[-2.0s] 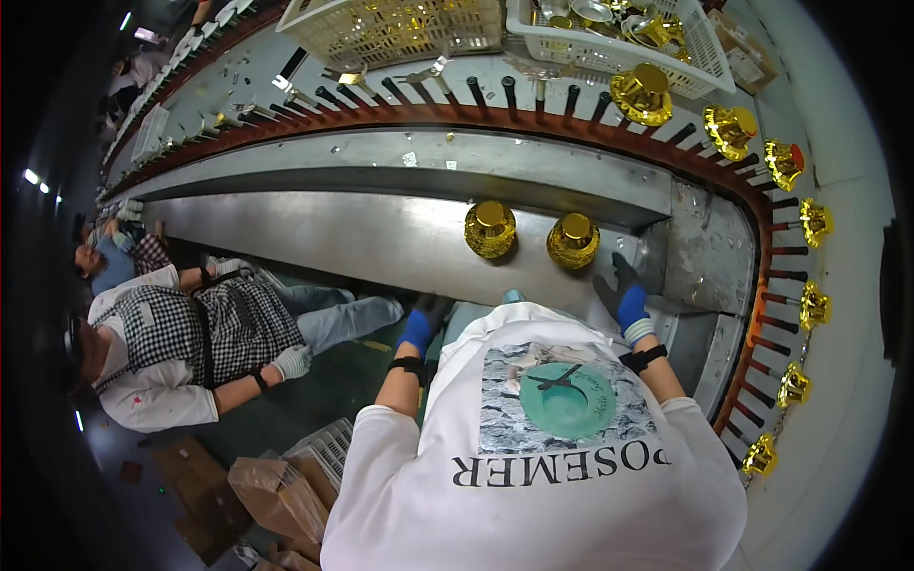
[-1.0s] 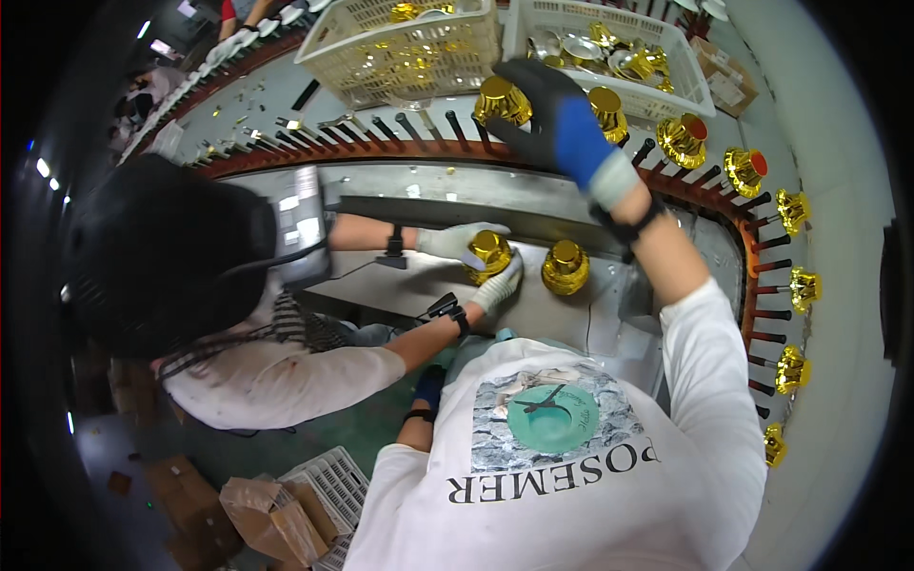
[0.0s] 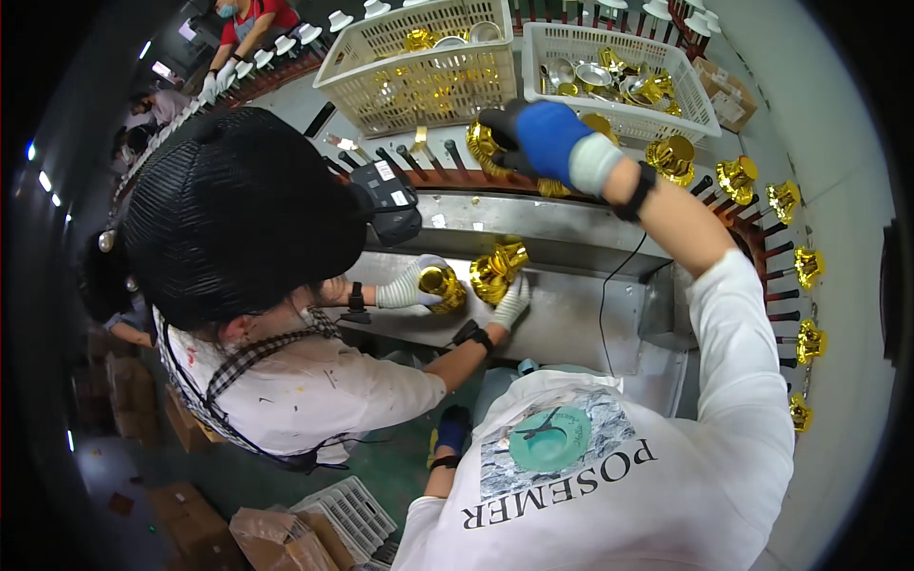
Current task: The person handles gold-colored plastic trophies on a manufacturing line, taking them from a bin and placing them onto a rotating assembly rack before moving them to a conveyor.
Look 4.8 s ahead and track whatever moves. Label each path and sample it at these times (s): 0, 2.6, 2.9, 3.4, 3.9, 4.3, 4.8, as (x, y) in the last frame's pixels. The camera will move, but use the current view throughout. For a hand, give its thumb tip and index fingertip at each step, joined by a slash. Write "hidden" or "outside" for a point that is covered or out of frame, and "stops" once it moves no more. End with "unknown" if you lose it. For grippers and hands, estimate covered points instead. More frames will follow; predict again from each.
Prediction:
gold plastic trophy cup: (488, 146) (570, 297) (570, 297) hidden hidden hidden hidden
gold plastic trophy cup: (597, 133) (605, 136) (543, 209) (565, 283) (571, 276) hidden hidden
gold plastic trophy cup: (670, 160) (649, 148) (593, 209) (594, 309) (613, 292) hidden hidden
gold plastic trophy cup: (737, 178) (737, 178) (737, 178) (737, 178) (531, 130) (566, 269) (573, 272)
gold plastic trophy cup: (783, 200) (783, 200) (783, 200) (783, 200) (592, 136) (602, 288) (620, 282)
left hand: (471, 391)/(468, 381) (582, 125)/(553, 95) (530, 220)/(526, 194) (558, 290)/(554, 260) (527, 129)/(506, 100) (561, 276)/(559, 245) (589, 177)/(572, 131)
right hand: (519, 153)/(510, 118) (625, 143)/(627, 112) (590, 224)/(590, 194) (588, 313)/(591, 291) (571, 136)/(577, 102) (596, 286)/(596, 259) (644, 180)/(661, 145)

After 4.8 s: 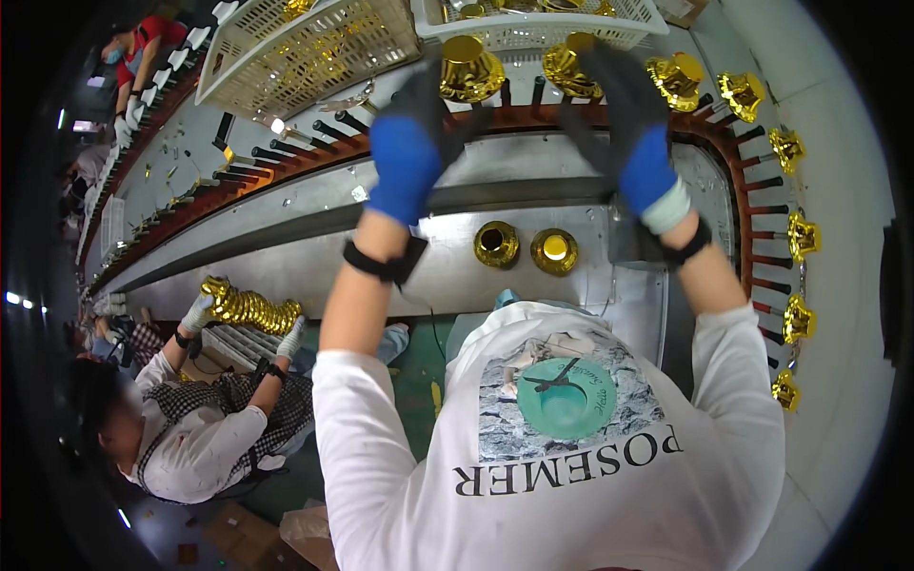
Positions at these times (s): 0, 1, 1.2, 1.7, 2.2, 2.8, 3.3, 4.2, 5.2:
gold plastic trophy cup: (468, 70) (509, 246) (494, 241) hidden hidden hidden hidden hidden hidden
gold plastic trophy cup: (574, 66) (557, 254) (556, 248) hidden hidden hidden hidden hidden hidden
gold plastic trophy cup: (676, 81) (676, 81) (676, 81) (495, 203) (499, 239) (499, 239) hidden hidden hidden
gold plastic trophy cup: (741, 96) (741, 96) (741, 96) (553, 212) (562, 245) (562, 245) hidden hidden hidden
gold plastic trophy cup: (785, 148) (785, 148) (785, 148) (785, 148) (785, 148) (527, 138) (516, 229) hidden hidden
gold plastic trophy cup: (803, 236) (803, 236) (803, 236) (803, 236) (803, 236) (616, 108) (571, 238) hidden hidden
gold plastic trophy cup: (798, 320) (798, 320) (798, 320) (798, 320) (798, 320) (798, 320) (798, 320) (506, 232) (462, 255)
gold plastic trophy cup: (784, 391) (784, 391) (784, 391) (784, 391) (784, 391) (784, 391) (784, 391) (579, 239) (497, 250)
left hand: (490, 118)/(451, 67) (518, 229)/(501, 181) (523, 79)/(491, 27) (499, 208)/(492, 172) (536, 182)/(517, 135) (542, 154)/(526, 110) (526, 230)/(518, 183) (521, 225)/(507, 185) (425, 242)/(460, 244)
right hand: (564, 105)/(577, 54) (555, 249)/(557, 205) (596, 67)/(612, 22) (557, 213)/(549, 179) (609, 152)/(626, 110) (611, 127)/(619, 82) (573, 226)/(579, 184) (581, 230)/(586, 190) (488, 273)/(483, 254)

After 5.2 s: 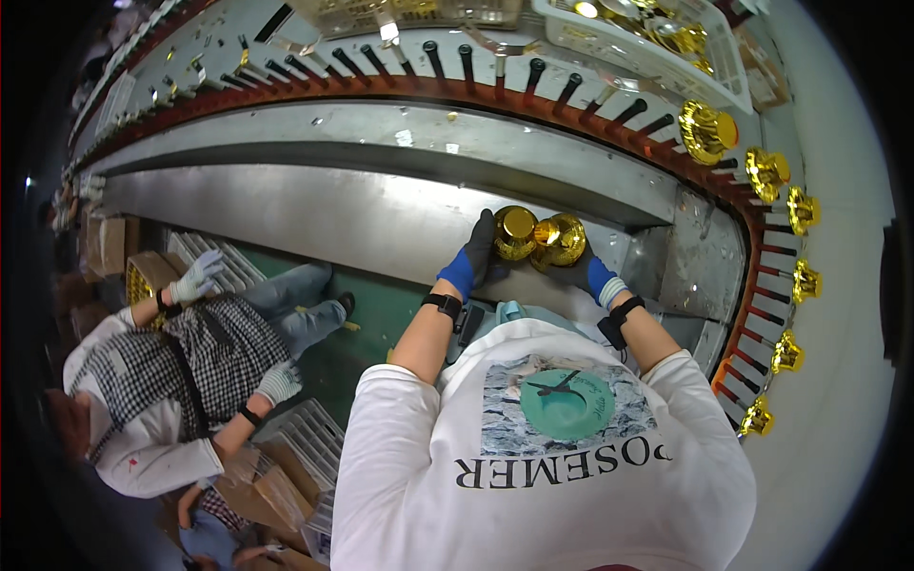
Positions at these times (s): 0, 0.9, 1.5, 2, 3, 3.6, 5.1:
gold plastic trophy cup: (514, 231) (315, 179) (315, 179) hidden hidden hidden hidden
gold plastic trophy cup: (558, 240) (352, 177) hidden hidden hidden hidden hidden
gold plastic trophy cup: (707, 131) (707, 131) (538, 42) (523, 228) (579, 224) hidden hidden
gold plastic trophy cup: (767, 174) (767, 174) (617, 76) (592, 243) (638, 242) hidden hidden
gold plastic trophy cup: (803, 213) (803, 213) (803, 213) (803, 213) (546, 117) (531, 229) hidden
gold plastic trophy cup: (807, 278) (807, 278) (807, 278) (807, 278) (613, 155) (589, 247) hidden
gold plastic trophy cup: hidden hidden (783, 412) (783, 412) (783, 412) (783, 412) (756, 155)
left hand: (486, 205)/(509, 219) (313, 218)/(342, 217) (562, 49)/outside (538, 232)/(531, 205) (567, 144)/(556, 104) (546, 225)/(530, 184) (697, 108)/(700, 53)
right hand: (537, 258)/(534, 238) (391, 203)/(398, 170) (615, 60)/(627, 34) (593, 240)/(594, 218) (639, 185)/(648, 145) (601, 243)/(614, 209) (730, 115)/(748, 98)

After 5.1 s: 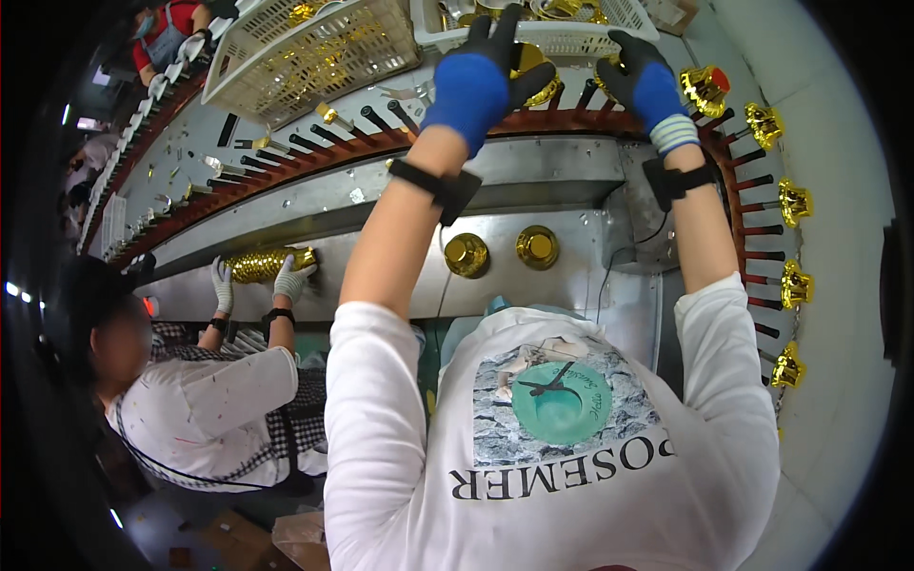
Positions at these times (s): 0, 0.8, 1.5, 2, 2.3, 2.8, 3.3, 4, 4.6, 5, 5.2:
gold plastic trophy cup: (533, 74) (471, 250) (459, 258) hidden hidden hidden hidden hidden hidden hidden hidden
gold plastic trophy cup: (614, 79) (536, 239) (533, 250) hidden hidden hidden hidden hidden hidden hidden hidden
gold plastic trophy cup: (704, 90) (704, 90) (533, 85) (464, 249) (465, 252) (465, 252) hidden hidden hidden hidden hidden
gold plastic trophy cup: (763, 124) (763, 124) (639, 96) (527, 242) (533, 243) (533, 243) hidden hidden hidden hidden hidden
gold plastic trophy cup: (794, 201) (794, 201) (794, 201) (794, 201) (794, 201) (564, 77) (467, 252) (469, 244) (474, 273) stops
gold plastic trophy cup: (794, 284) (794, 284) (794, 284) (794, 284) (794, 284) (639, 86) (533, 240) (543, 248) stops
gold plastic trophy cup: hidden (736, 90) (736, 90) (736, 90) (736, 90) (736, 90) (736, 90) (736, 90) (736, 90) (594, 87) (576, 116)
gold plastic trophy cup: hidden (779, 154) (779, 154) (779, 154) (779, 154) (779, 154) (779, 154) (779, 154) (692, 82) (657, 82) (643, 92)
left hand: (539, 71)/(509, 16) (474, 248)/(451, 210) (535, 103)/(516, 67) (466, 254)/(449, 221) (501, 203)/(481, 152) (580, 83)/(560, 55) (466, 242)/(447, 218) (620, 68)/(621, 56) (554, 202)/(531, 144) (602, 75)/(579, 50) (565, 125)/(550, 85)
right hand: (594, 55)/(607, 25) (531, 238)/(532, 201) (629, 106)/(648, 79) (521, 253)/(522, 225) (598, 167)/(616, 125) (631, 76)/(643, 46) (527, 248)/(530, 209) (660, 126)/(684, 97) (683, 67)/(686, 46) (642, 65)/(642, 42) (634, 89)/(629, 69)

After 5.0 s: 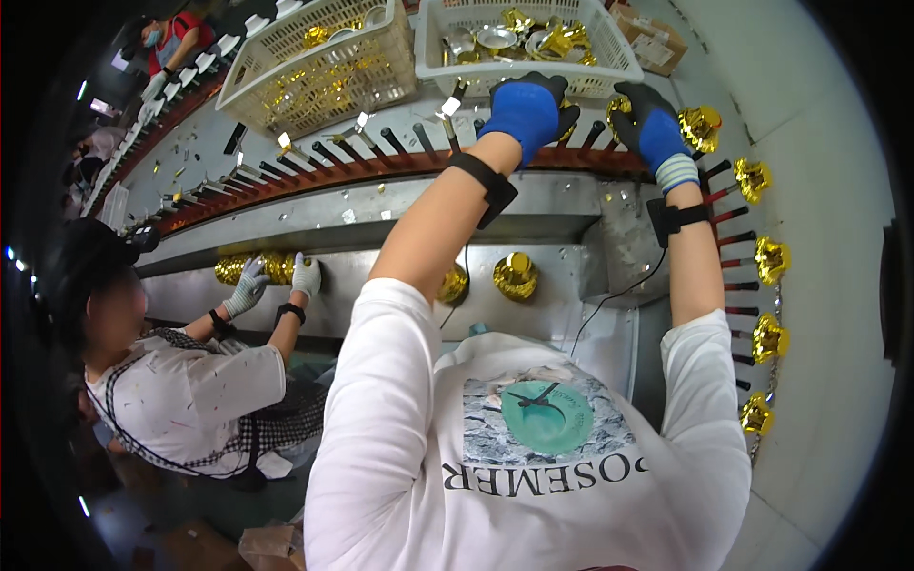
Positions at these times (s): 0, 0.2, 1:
gold plastic trophy cup: (564, 121) (542, 144) (461, 268)
gold plastic trophy cup: (623, 117) (606, 125) (523, 252)
left hand: (577, 112)/(559, 90) (539, 155)/(528, 120) (508, 219)/(501, 179)
right hand: (615, 103)/(617, 82) (605, 124)/(601, 106) (625, 145)/(644, 114)

